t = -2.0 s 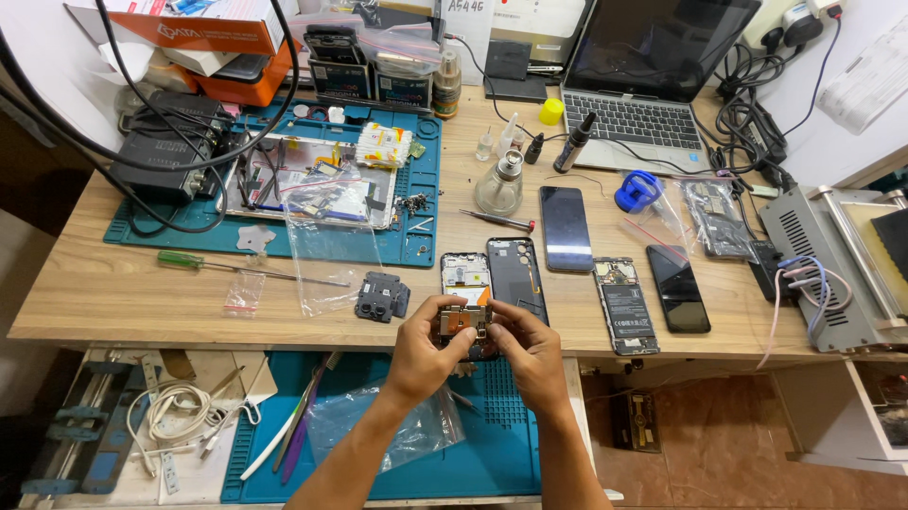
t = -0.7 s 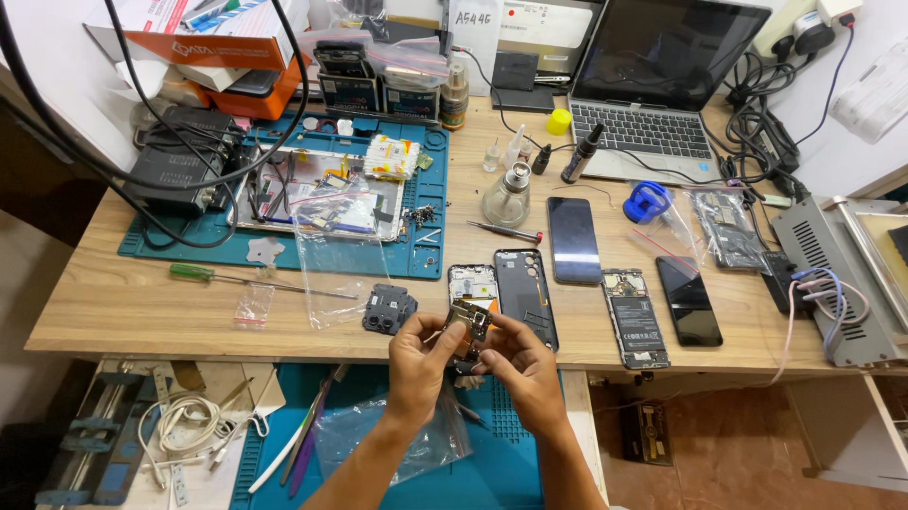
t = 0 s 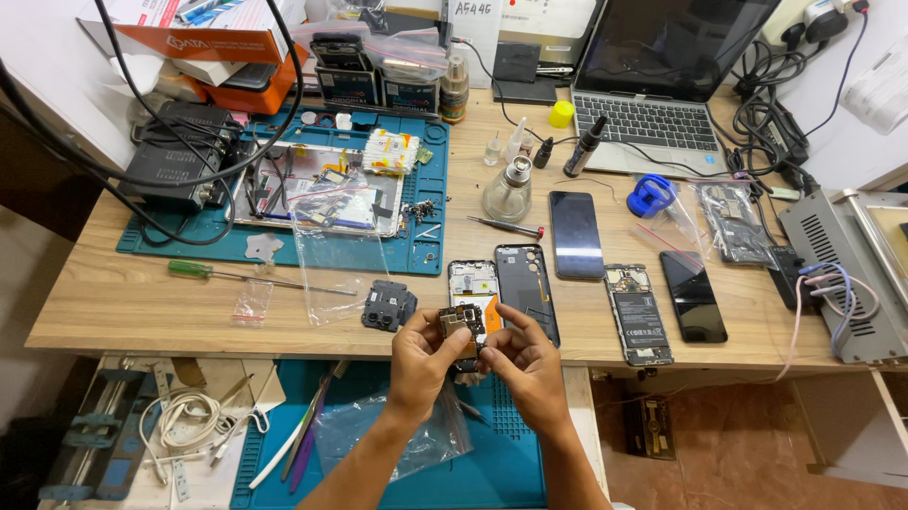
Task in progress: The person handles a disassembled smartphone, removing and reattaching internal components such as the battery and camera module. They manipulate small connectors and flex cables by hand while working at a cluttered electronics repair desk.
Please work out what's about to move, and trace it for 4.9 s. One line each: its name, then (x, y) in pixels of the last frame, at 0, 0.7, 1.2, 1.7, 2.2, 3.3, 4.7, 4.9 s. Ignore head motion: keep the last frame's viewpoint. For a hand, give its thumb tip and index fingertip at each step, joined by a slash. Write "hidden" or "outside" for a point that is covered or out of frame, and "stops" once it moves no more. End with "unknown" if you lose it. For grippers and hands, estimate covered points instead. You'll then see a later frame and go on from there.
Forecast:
left hand: (466, 332)/(461, 316) (468, 333)/(460, 317) (477, 342)/(469, 322) stops
right hand: (484, 352)/(495, 307) (480, 355)/(489, 309) (490, 344)/(487, 347) (491, 345)/(491, 354) (484, 351)/(482, 346) (487, 345)/(485, 338) (490, 345)/(491, 353) (493, 344)/(492, 351)

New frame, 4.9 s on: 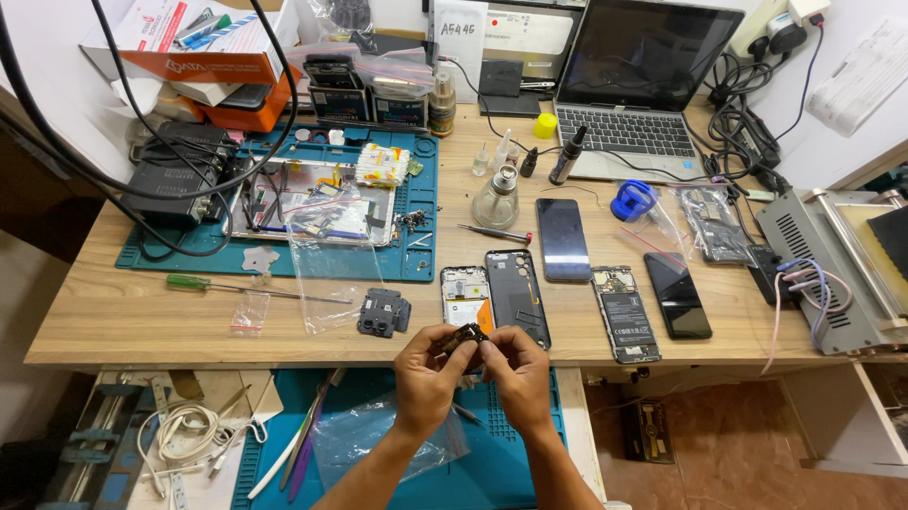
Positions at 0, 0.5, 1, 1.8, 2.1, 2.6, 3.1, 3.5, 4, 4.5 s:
phone motherboard with copper shield: (464, 337) (467, 341) (468, 339) (477, 343) (475, 336) (479, 343) (491, 340) (501, 344) (483, 338) (482, 334)
left hand: (472, 348)/(464, 330) (475, 351)/(470, 335) (472, 349)/(464, 334) (479, 355)/(471, 338) (470, 345)/(467, 334) (466, 344)/(469, 337) (477, 351)/(481, 341) (485, 356)/(487, 349) (470, 343)/(473, 326) (459, 340)/(461, 322)
right hand: (484, 344)/(484, 352) (488, 344)/(487, 356) (484, 346)/(483, 344) (490, 350)/(491, 351) (490, 344)/(490, 341) (493, 340)/(489, 346) (494, 344)/(494, 345) (497, 345)/(499, 351) (495, 340)/(493, 341) (504, 334)/(500, 342)

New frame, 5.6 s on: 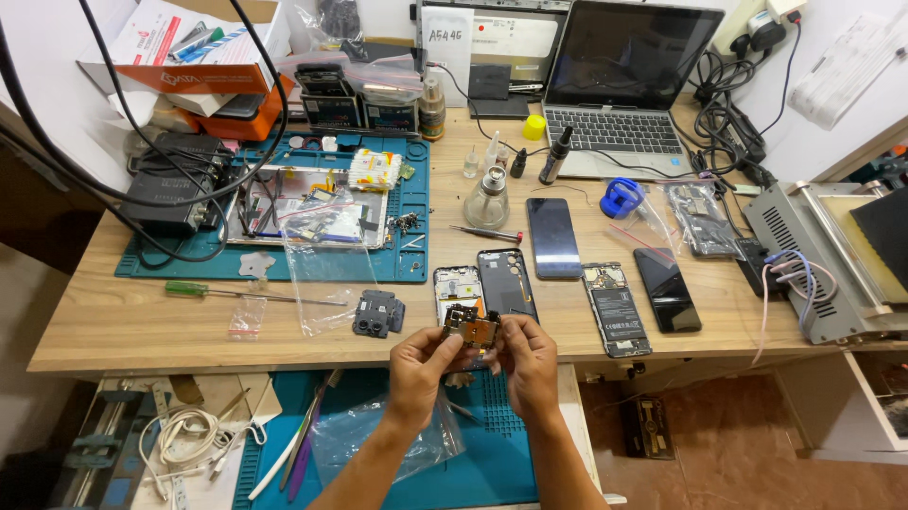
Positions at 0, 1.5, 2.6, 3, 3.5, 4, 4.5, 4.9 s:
phone motherboard with copper shield: (472, 327) (461, 318) (528, 292) (525, 296) (566, 286) (558, 290) (544, 296) (502, 307)
open phone body with orange-and-white battery: (458, 302) (458, 302) (459, 310) (451, 321) (436, 303) (333, 284) (408, 319) (468, 351)
left hand: (459, 339)/(465, 331) (447, 330)/(455, 322) (456, 357)/(434, 351) (441, 354)/(442, 335) (424, 334)/(433, 324) (317, 306)/(322, 280) (404, 327)/(406, 308) (470, 356)/(474, 335)
right hand: (509, 326)/(496, 326) (493, 332)/(485, 319) (544, 311)/(545, 310) (543, 312)/(541, 310) (579, 306)/(579, 305) (571, 312)/(573, 311) (558, 315)/(560, 312) (520, 319)/(535, 287)

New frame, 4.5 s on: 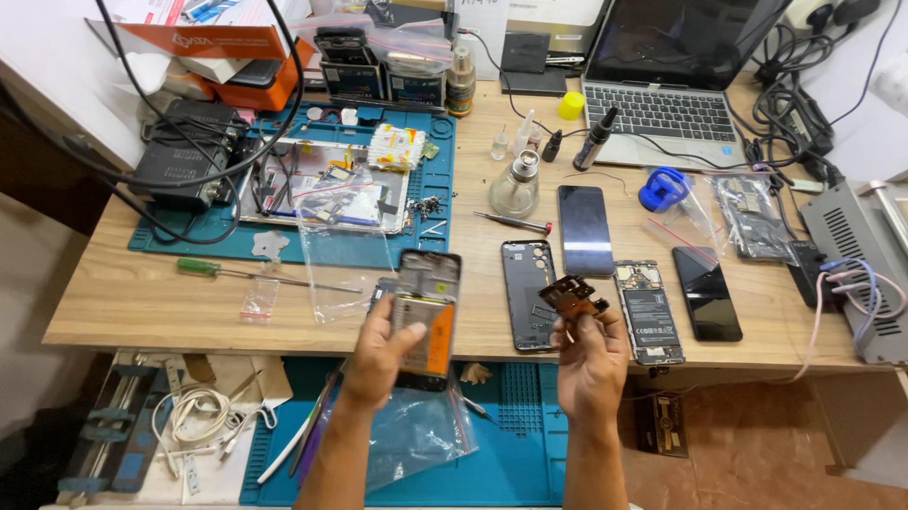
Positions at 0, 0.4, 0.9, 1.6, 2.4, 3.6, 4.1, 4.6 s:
phone motherboard with copper shield: (572, 299) (525, 308) (503, 314) (498, 319) (493, 324) (487, 344) (488, 333) (480, 334)
open phone body with orange-and-white battery: (424, 320) (486, 360) (485, 356) (482, 361) (479, 366) (476, 389) (481, 377) (467, 377)
left hand: (419, 325)/(423, 304) (489, 360)/(493, 336) (488, 356)/(489, 334) (466, 332)/(479, 350) (465, 331)/(470, 357) (466, 336)/(479, 351) (467, 332)/(486, 337) (478, 351)/(479, 324)
right hand: (587, 321)/(588, 318) (545, 322)/(563, 288) (524, 328)/(534, 300) (534, 324)/(528, 320) (524, 326)/(524, 313) (502, 342)/(496, 317) (509, 337)/(512, 308) (495, 340)/(504, 316)

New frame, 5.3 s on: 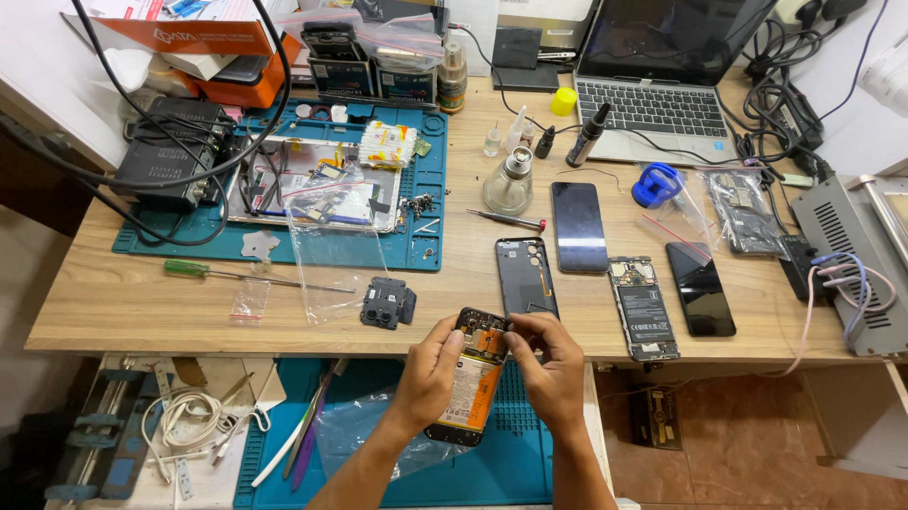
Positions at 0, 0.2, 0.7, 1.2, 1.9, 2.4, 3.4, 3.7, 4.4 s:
phone motherboard with copper shield: (481, 334) (476, 328) (476, 331) (474, 330) (477, 333) (479, 334) (512, 331) (504, 328) (513, 327)
left hand: (462, 333)/(482, 328) (454, 329)/(472, 318) (453, 330)/(473, 323) (449, 328)/(472, 317) (450, 331)/(475, 319) (453, 332)/(479, 325) (468, 346)/(487, 317) (470, 351)/(484, 317) (484, 353)/(480, 333)
right hand: (510, 335)/(509, 319) (509, 333)/(505, 309) (504, 337)/(502, 314) (498, 353)/(503, 307) (499, 359)/(509, 310) (501, 366)/(509, 317) (523, 363)/(546, 312) (514, 362)/(541, 312) (525, 363)/(555, 314)

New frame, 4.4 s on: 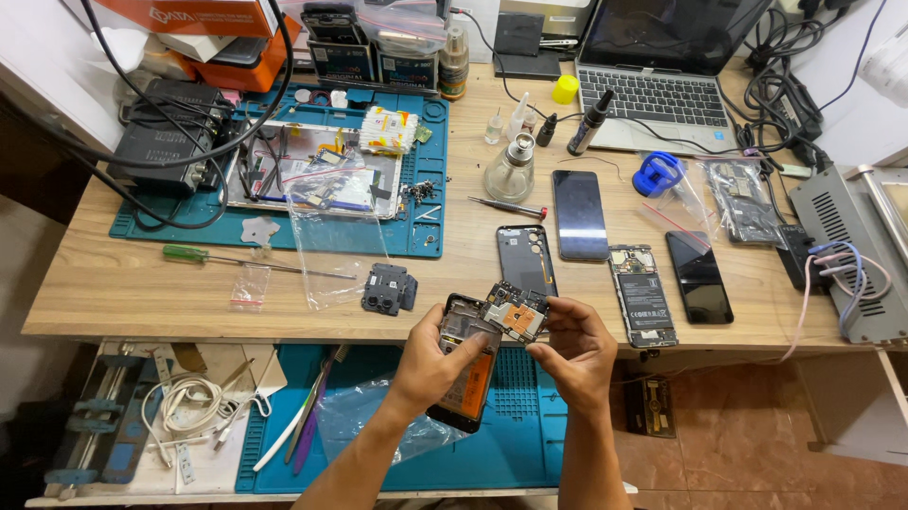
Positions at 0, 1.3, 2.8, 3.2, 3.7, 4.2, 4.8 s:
phone motherboard with copper shield: (515, 312) (496, 315) (487, 328) (475, 314) (471, 312) (483, 319) (481, 316)
left hand: (488, 336)/(483, 317) (460, 327)/(478, 313) (465, 332)/(488, 312) (452, 320)/(476, 302) (449, 317)/(473, 299) (461, 324)/(488, 306) (464, 322)/(486, 296)
right hand: (527, 347)/(557, 298) (503, 348)/(530, 300) (508, 352)/(513, 306) (518, 335)/(513, 319) (503, 338)/(496, 328) (518, 321)/(512, 301) (514, 317)/(507, 297)

